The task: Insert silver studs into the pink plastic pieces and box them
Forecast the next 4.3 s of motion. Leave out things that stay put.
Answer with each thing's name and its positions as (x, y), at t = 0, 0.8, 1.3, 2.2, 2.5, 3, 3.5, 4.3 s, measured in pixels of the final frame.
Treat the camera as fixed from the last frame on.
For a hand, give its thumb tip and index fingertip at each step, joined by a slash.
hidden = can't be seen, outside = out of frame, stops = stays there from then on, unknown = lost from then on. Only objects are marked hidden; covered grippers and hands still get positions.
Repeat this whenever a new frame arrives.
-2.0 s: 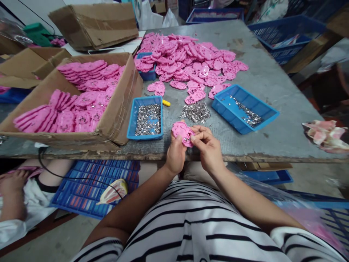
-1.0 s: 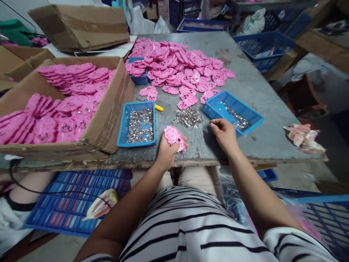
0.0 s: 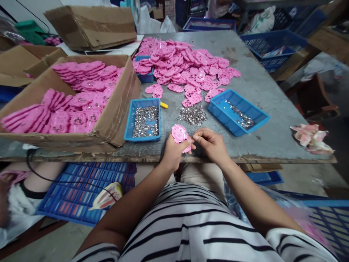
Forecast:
pink plastic piece: (181, 137) (174, 133) (174, 133) (174, 133) (173, 133) (178, 133) stops
small silver stud: hidden hidden hidden hidden (202, 120) (185, 134) (188, 135) (187, 138)
left hand: (196, 138)/(184, 134) (185, 132)/(177, 130) (184, 133)/(176, 129) (182, 135)/(177, 129) (181, 136)/(175, 127) (191, 139)/(181, 130) (192, 136)/(180, 130) (187, 140)/(178, 130)
right hand: (192, 135)/(193, 141) (199, 126)/(198, 127) (226, 107)/(226, 105) (228, 106)/(225, 106) (202, 122)/(203, 122) (189, 137)/(186, 138) (190, 136)/(189, 137) (186, 135)/(189, 140)

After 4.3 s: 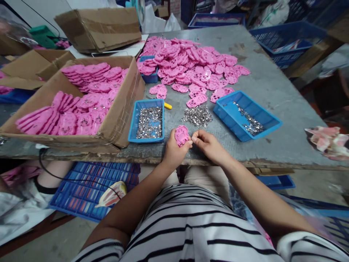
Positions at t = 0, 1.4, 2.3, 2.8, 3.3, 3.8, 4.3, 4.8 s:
pink plastic piece: (182, 136) (191, 144) (192, 143) (189, 142) (184, 137) (181, 136) (184, 144) (183, 146)
left hand: (191, 142)/(183, 132) (194, 143)/(196, 131) (196, 147)/(198, 130) (197, 147)/(195, 133) (190, 138)/(188, 131) (182, 129)/(187, 128) (188, 135)/(191, 134) (187, 133)/(189, 132)
right hand: (190, 137)/(194, 143) (193, 143)/(196, 148) (194, 142)/(196, 145) (194, 135)/(193, 139) (192, 128)/(192, 133) (181, 119)/(182, 121) (156, 127)/(156, 129) (149, 127)/(149, 130)

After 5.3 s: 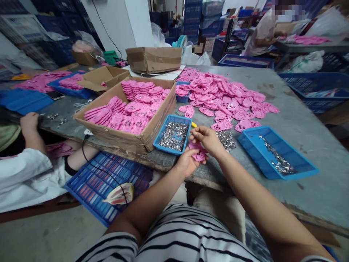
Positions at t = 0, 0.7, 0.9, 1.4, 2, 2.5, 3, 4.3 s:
pink plastic piece: (197, 151) (196, 152) (196, 152) (197, 150) (201, 150) (200, 149) (206, 155) (211, 158)
small silver stud: (192, 130) (185, 129) (189, 132) (213, 155) (212, 156) (211, 156) (210, 158) (212, 161)
left hand: (202, 150)/(200, 143) (200, 150)/(199, 144) (201, 151)/(199, 144) (209, 157)/(199, 148) (206, 159)/(203, 145) (210, 154)/(200, 143) (199, 143)/(207, 149) (204, 141)/(216, 149)
right hand: (189, 132)/(191, 133) (187, 131)/(185, 128) (192, 138)/(189, 132) (215, 157)/(208, 146) (216, 162)/(204, 149) (209, 157)/(213, 161) (211, 158)/(213, 165) (211, 161)/(216, 166)

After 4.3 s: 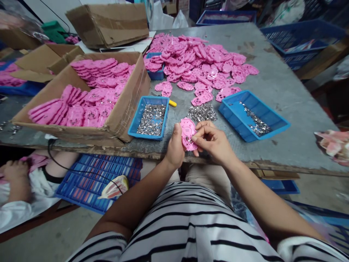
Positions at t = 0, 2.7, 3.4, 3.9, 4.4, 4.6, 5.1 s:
pink plastic piece: (189, 135) (72, 111) hidden hidden hidden hidden hidden
pink plastic piece: (202, 99) (202, 99) (199, 100) (189, 108) (181, 126) (181, 127) (182, 124)
left hand: (177, 118)/(194, 124) (70, 116)/(67, 114) (52, 97)/(55, 102) (177, 130)/(164, 107) (186, 130)/(184, 122) (188, 128)/(185, 122) (190, 125)/(184, 121)

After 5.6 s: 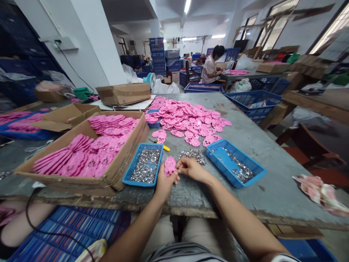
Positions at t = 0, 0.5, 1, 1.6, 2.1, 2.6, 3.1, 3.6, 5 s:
pink plastic piece: (170, 167) (174, 168) (173, 170) (175, 171) (176, 172) (177, 172) (176, 173) (176, 171) (174, 174)
left hand: (179, 170)/(172, 166) (175, 164)/(176, 163) (176, 169)/(177, 157) (174, 166)/(179, 160) (184, 181)/(176, 165) (184, 182)/(176, 166) (184, 182)/(175, 166) (183, 180)/(177, 164) (175, 174)/(176, 163)
right hand: (177, 171)/(177, 170) (179, 166)/(184, 171) (184, 171)/(185, 175) (183, 171)/(185, 177) (183, 171)/(185, 177) (182, 172)/(184, 177) (181, 171)/(183, 177) (181, 173)/(184, 174) (200, 164)/(199, 164)

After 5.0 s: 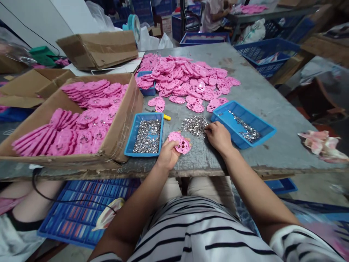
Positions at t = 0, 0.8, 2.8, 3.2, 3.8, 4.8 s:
pink plastic piece: (179, 143) (182, 141) hidden (180, 135) (177, 139) (176, 138)
right hand: (205, 130)/(203, 131) (214, 142)/(213, 143) (150, 141)/(151, 143) (146, 140)/(143, 142) (188, 131)/(189, 131) (156, 126)/(157, 128)

